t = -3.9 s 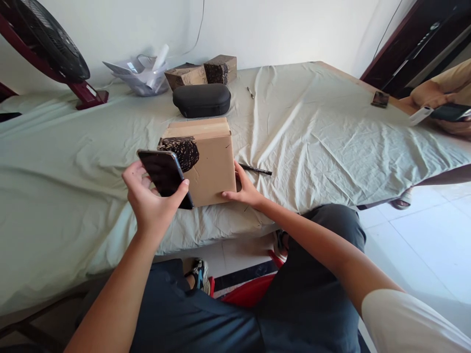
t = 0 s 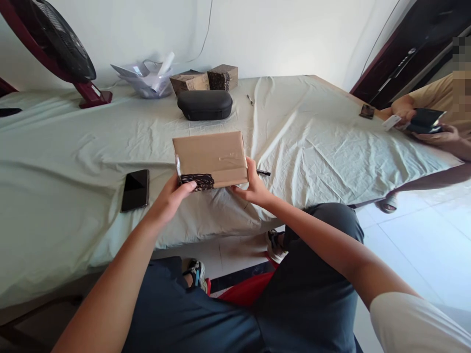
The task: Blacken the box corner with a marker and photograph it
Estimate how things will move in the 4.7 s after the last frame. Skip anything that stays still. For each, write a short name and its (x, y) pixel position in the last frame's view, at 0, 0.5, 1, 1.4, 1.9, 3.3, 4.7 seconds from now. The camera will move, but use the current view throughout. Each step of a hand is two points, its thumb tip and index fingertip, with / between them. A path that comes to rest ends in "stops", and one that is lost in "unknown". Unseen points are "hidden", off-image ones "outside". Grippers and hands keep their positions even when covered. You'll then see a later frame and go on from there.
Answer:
cardboard box with blackened corner: (210, 162) (209, 164) (213, 169) (214, 161) (218, 166) (227, 179) (179, 159)
black marker pen: (261, 173) (261, 173) (257, 169) (254, 168) (252, 166) (254, 164) (253, 171)
left hand: (197, 182)/(200, 175) (191, 183)/(195, 178) (192, 184)/(194, 164) (195, 179)/(191, 159) (198, 180)/(197, 161) (214, 188)/(210, 170) (180, 202)/(163, 159)
right hand: (229, 191)/(236, 153) (229, 195)/(230, 149) (242, 155)/(232, 156) (243, 167)/(242, 166) (253, 170)/(251, 154) (232, 161)/(225, 153) (256, 174)/(253, 175)

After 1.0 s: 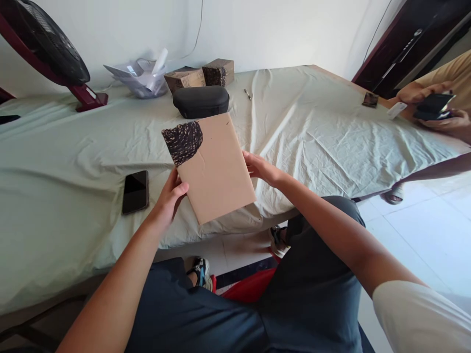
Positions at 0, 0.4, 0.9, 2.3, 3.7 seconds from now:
cardboard box with blackened corner: (210, 167) (211, 159) (215, 163) (225, 177) (175, 158)
black marker pen: (256, 165) (253, 164) (251, 162) (248, 159) (252, 167)
left hand: (188, 183)/(191, 163) (192, 178)/(188, 157) (196, 179)/(193, 159) (212, 186)/(207, 168) (179, 202)/(159, 158)
right hand: (239, 151)/(230, 152) (242, 164)/(241, 163) (252, 166)/(249, 150) (229, 158)/(221, 149) (255, 170)/(252, 171)

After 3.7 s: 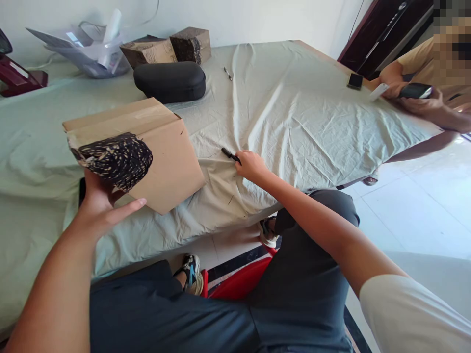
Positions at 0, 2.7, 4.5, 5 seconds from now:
cardboard box with blackened corner: (140, 155) (154, 151) hidden (185, 136)
black smartphone: (82, 192) (96, 184) (100, 199) (100, 199)
left hand: (152, 206)/(117, 156) (132, 196)/(62, 158) (141, 161)/(131, 147) (134, 170)/(160, 155)
right hand: (239, 162)/(237, 163) (186, 195)/(202, 147) unknown

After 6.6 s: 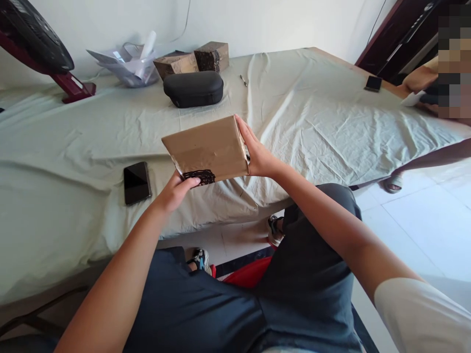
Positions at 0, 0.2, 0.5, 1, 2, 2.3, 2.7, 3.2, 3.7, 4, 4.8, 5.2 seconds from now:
cardboard box with blackened corner: (207, 151) (206, 154) (201, 142) (194, 154) (207, 150) (216, 160) (212, 158) (213, 156) (179, 151) (174, 154) (180, 154) (178, 155)
black marker pen: hidden hidden hidden (237, 150) (280, 82) (249, 149) (230, 147) (252, 135) (260, 149) (248, 161) (240, 152) (236, 150)
left hand: (203, 177)/(204, 165) (202, 179)/(202, 168) (182, 179)/(194, 168) (195, 176)/(180, 157) (208, 164)/(191, 148) (215, 167)/(203, 153) (210, 164)/(200, 153) (212, 166)/(202, 154) (187, 170)/(166, 152) (185, 173)/(164, 156) stops
right hand: (224, 174)/(225, 116) (223, 179)/(225, 121) (222, 174)/(221, 123) (237, 151)/(240, 150) (251, 114)/(248, 109) (228, 143)/(214, 131) (210, 145)/(202, 137) (227, 115)/(226, 126) (251, 141)/(250, 139) (250, 165)/(243, 159) (244, 157)/(241, 148) (232, 152)/(236, 147)

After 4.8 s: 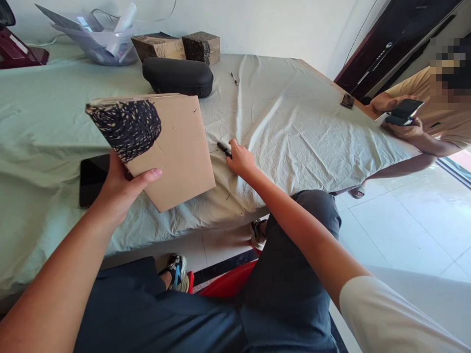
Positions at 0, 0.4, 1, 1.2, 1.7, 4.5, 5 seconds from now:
cardboard box with blackened corner: (158, 148) (155, 149) (165, 148) (165, 149) (168, 150) (174, 144) (175, 144)
black marker pen: (227, 152) (223, 149) (215, 143) (214, 142) (216, 145) (229, 155) (229, 155)
black smartphone: (94, 179) (94, 179) (94, 179) (94, 179) (94, 179) (58, 159) (114, 165)
left hand: (168, 172)/(141, 147) (166, 174)/(140, 149) (169, 168)/(148, 148) (171, 169)/(148, 148) (170, 169)/(147, 148) (66, 152)/(69, 150) (126, 150)/(102, 152)
right hand: (231, 158)/(228, 148) (219, 151)/(223, 146) (211, 144)/(219, 145) (212, 145)/(216, 146) (213, 146)/(218, 150) (201, 174)/(211, 136) (201, 174)/(210, 136)

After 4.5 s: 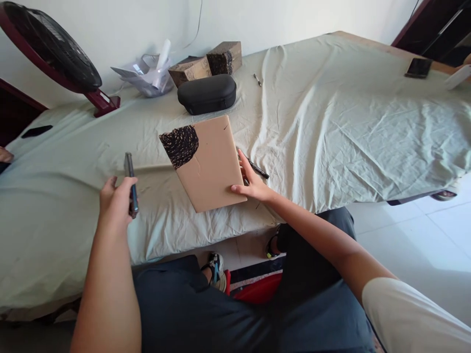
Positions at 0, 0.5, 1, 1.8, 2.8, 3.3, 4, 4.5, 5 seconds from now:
cardboard box with blackened corner: (205, 162) (206, 162) (207, 163) (206, 161) (206, 160) (202, 164) (209, 158) (211, 160) (216, 162)
black smartphone: (131, 184) (163, 189) (162, 179) (149, 178) (153, 188) stops
left hand: (135, 180)/(136, 177) (170, 177)/(156, 178) (189, 174)/(155, 169) (166, 170)/(137, 164) (185, 166)/(185, 167) unknown
right hand: (229, 189)/(237, 148) (230, 189)/(237, 148) (229, 190)/(235, 149) (229, 190)/(235, 148) (245, 162)/(233, 150) (239, 169)/(233, 149) (241, 167)/(230, 151) (240, 173)/(229, 156) (242, 169)/(228, 175)

